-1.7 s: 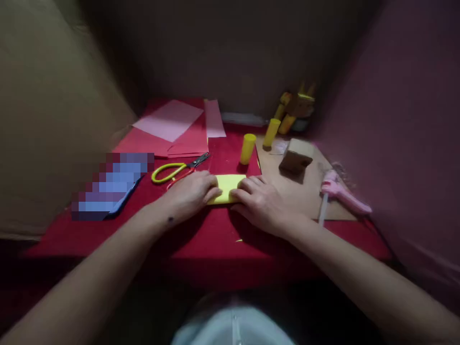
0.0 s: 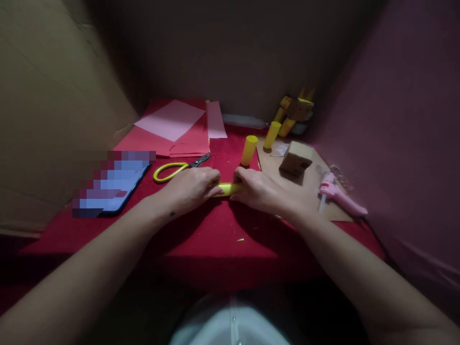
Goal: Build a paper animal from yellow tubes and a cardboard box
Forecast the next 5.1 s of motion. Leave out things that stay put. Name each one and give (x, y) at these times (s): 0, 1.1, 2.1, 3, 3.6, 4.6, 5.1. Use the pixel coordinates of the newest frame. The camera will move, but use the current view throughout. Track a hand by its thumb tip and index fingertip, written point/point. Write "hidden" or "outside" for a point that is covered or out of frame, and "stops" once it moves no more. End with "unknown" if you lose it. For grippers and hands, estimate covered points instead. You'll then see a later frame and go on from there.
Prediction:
long yellow rolled paper tube: (227, 190) (225, 175) (234, 161) (232, 165) (233, 167) (234, 168) (234, 171)
left hand: (223, 189)/(213, 189) (214, 169)/(200, 183) (214, 162)/(202, 183) (217, 165)/(218, 179) (219, 167)/(218, 179) (217, 168)/(216, 184) (222, 172)/(219, 186)
right hand: (233, 194)/(234, 186) (239, 180)/(225, 167) (255, 160)/(247, 166) (254, 160)/(245, 170) (253, 160)/(244, 169) stops

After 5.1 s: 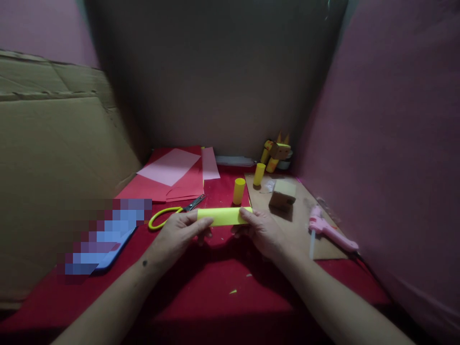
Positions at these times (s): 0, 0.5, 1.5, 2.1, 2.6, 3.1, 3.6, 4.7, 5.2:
long yellow rolled paper tube: (224, 217) (215, 214) (226, 207) (234, 195) (228, 182) (228, 187) (231, 192) stops
left hand: (213, 219)/(211, 233) (203, 213)/(204, 215) (211, 216)/(215, 217) (216, 189)/(214, 206) (215, 180)/(218, 184) (217, 186)/(218, 193) (219, 189)/(221, 199) (218, 193)/(218, 209) (218, 195)/(219, 205)
right hand: (239, 209)/(234, 216) (251, 201)/(241, 215) (245, 210)/(236, 216) (250, 200)/(243, 208) (244, 185)/(239, 195) (244, 186)/(238, 198) (247, 186)/(243, 197) (246, 191)/(239, 205) (247, 193)/(239, 203)

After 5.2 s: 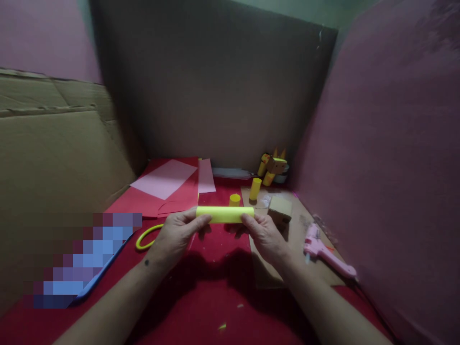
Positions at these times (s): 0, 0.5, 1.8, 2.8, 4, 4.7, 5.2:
long yellow rolled paper tube: (225, 215) (234, 223) (226, 216) (229, 219) (227, 218) (229, 220) (231, 219)
left hand: (212, 216)/(212, 226) (215, 241)/(219, 240) (216, 214)/(214, 230) (216, 214)/(216, 222) (212, 215)/(214, 221) (213, 217)/(213, 228) (215, 224)/(210, 216)
right hand: (241, 214)/(233, 224) (256, 225)/(242, 234) (244, 212)/(234, 222) (241, 213)/(232, 218) (236, 227)/(232, 220) (239, 219)/(235, 217) (244, 218)/(239, 215)

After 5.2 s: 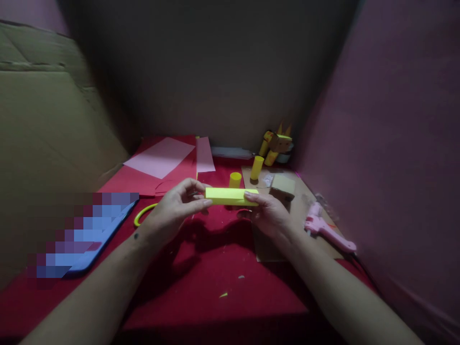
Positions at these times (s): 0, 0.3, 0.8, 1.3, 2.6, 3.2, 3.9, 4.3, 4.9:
long yellow rolled paper tube: (231, 196) (231, 198) (226, 209) (223, 205) (225, 204) (226, 208) stops
pink hot glue gun: (321, 226) (321, 226) (321, 226) (321, 226) (293, 243) (254, 240) (259, 235) stops
left hand: (214, 202)/(208, 193) (208, 195)/(208, 191) (213, 211)/(224, 201) (214, 205)/(219, 197) (210, 205)/(221, 199) (205, 209)/(224, 202) (208, 210)/(223, 204) (206, 209)/(224, 204) (211, 209)/(224, 204)
right hand: (245, 195)/(239, 193) (245, 196)/(241, 192) (239, 204)/(234, 202) (237, 209)/(231, 203) (285, 261)/(269, 233) (247, 257)/(230, 229) (250, 252)/(241, 258) unknown

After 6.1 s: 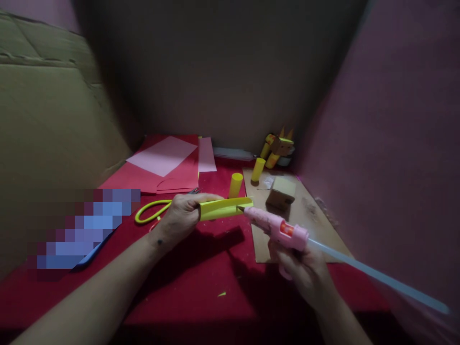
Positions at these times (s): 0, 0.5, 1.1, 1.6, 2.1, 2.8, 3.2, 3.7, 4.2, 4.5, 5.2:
long yellow rolled paper tube: (226, 208) (225, 208) (224, 203) (226, 206) (231, 217) (235, 222) (238, 225) (239, 227) (237, 225) (234, 222) (233, 217)
pink hot glue gun: (282, 230) (292, 229) (319, 227) (312, 232) (323, 237) stops
left hand: (216, 207)/(224, 201) (215, 208)/(222, 202) (214, 206)/(219, 197) (218, 213)/(223, 209) (222, 220)/(230, 216) (226, 221)/(235, 211) (225, 224)/(233, 214) (225, 225)/(232, 219) (221, 223)/(229, 215) (219, 220)/(226, 212) (218, 218)/(227, 208)
right hand: (272, 242)/(259, 232) (281, 239)/(270, 222) (312, 238)/(305, 220) (309, 221)/(298, 202) (261, 218)/(261, 205) (256, 224)/(257, 213) (257, 224)/(260, 218) (258, 227)/(261, 223) (263, 227)/(270, 223) (267, 220)/(277, 220) (273, 198)/(253, 190)

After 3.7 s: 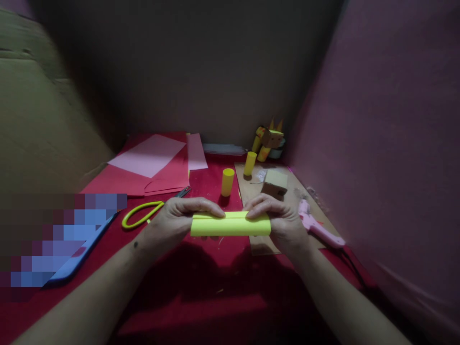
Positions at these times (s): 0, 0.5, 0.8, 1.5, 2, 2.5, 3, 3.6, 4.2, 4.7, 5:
long yellow rolled paper tube: (231, 224) (229, 222) (225, 219) (225, 214) (224, 214) (224, 214) (228, 219) (238, 216) (236, 211) (229, 218) (228, 214)
left hand: (216, 223)/(223, 216) (212, 221)/(220, 213) (211, 218)/(217, 210) (209, 217)/(217, 206) (209, 217)/(217, 205) (209, 217)/(216, 205) (213, 218)/(222, 208) (203, 205)/(209, 204) (200, 188)/(203, 207) (211, 207)/(206, 215) (208, 204)/(207, 208)
right hand: (251, 222)/(253, 218) (256, 221)/(262, 218) (259, 214)/(269, 213) (264, 192)/(244, 185) (273, 187)/(249, 181) (261, 218)/(251, 199) (251, 217)/(244, 203) (260, 213)/(254, 204) (266, 214)/(252, 208) (259, 226)/(237, 218) (260, 220)/(239, 214)

